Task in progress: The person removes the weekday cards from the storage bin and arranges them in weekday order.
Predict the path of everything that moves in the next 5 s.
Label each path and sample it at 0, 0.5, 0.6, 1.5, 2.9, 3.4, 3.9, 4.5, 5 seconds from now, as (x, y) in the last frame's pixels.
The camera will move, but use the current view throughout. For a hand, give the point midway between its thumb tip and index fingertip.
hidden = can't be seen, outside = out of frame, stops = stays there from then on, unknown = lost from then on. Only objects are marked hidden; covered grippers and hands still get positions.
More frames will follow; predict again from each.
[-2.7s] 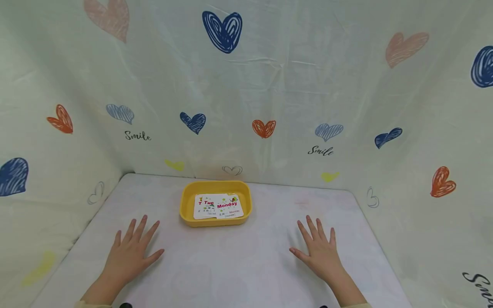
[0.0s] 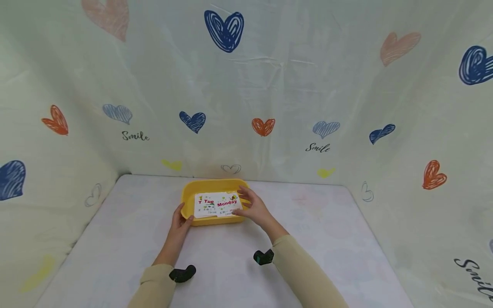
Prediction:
Monday card: (229, 204) (228, 204) (228, 204) (219, 204) (209, 205) (210, 204) (210, 203) (208, 202) (212, 197)
right hand: (233, 199) (224, 199) (223, 198) (219, 203) (214, 203) (217, 203) (217, 201) (215, 196) (220, 189)

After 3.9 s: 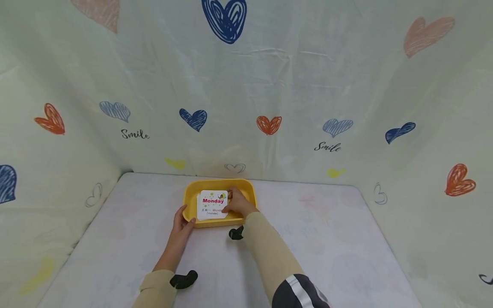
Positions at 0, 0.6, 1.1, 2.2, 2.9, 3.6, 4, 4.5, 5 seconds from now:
Monday card: (213, 204) (211, 203) (215, 198) (244, 193) (266, 195) (274, 196) (274, 201) stops
right hand: (220, 202) (218, 197) (223, 190) (253, 185) (276, 189) (284, 193) (284, 197) (283, 200) (282, 202)

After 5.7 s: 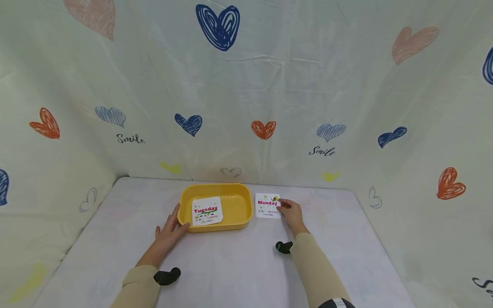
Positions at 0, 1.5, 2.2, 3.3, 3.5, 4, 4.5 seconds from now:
right hand: (276, 205) (262, 197) (230, 203) (212, 207) stops

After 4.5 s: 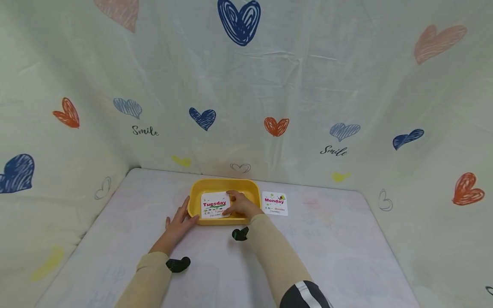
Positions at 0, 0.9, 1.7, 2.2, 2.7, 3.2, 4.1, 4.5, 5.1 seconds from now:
Tuesday card: (216, 205) (215, 205) (216, 205) (216, 204) (216, 204) (218, 204) (240, 199) (258, 198) (280, 207)
right hand: (220, 204) (223, 205) (225, 205) (225, 205) (226, 202) (227, 204) (249, 203) (268, 205) (291, 216)

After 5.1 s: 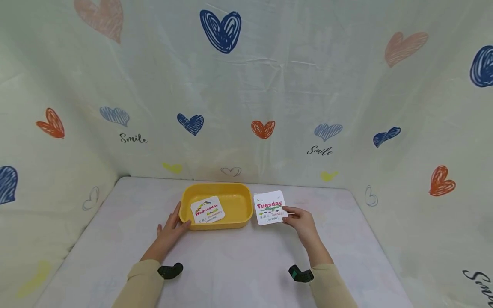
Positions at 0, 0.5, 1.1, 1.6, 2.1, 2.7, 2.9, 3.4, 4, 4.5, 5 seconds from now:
Tuesday card: (270, 208) (282, 210) (289, 209) (292, 207) stops
right hand: (282, 216) (292, 219) (299, 218) (301, 217) (303, 215) (303, 215) (303, 215) (303, 215) (303, 216) (304, 216) (300, 213)

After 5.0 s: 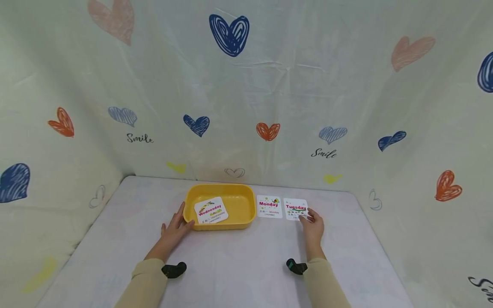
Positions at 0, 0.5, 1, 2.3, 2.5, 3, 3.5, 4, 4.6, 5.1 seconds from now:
right hand: (303, 215) (280, 202) (251, 203) (218, 208) (219, 207) (217, 209) (216, 212) (218, 210) (219, 210) (219, 206)

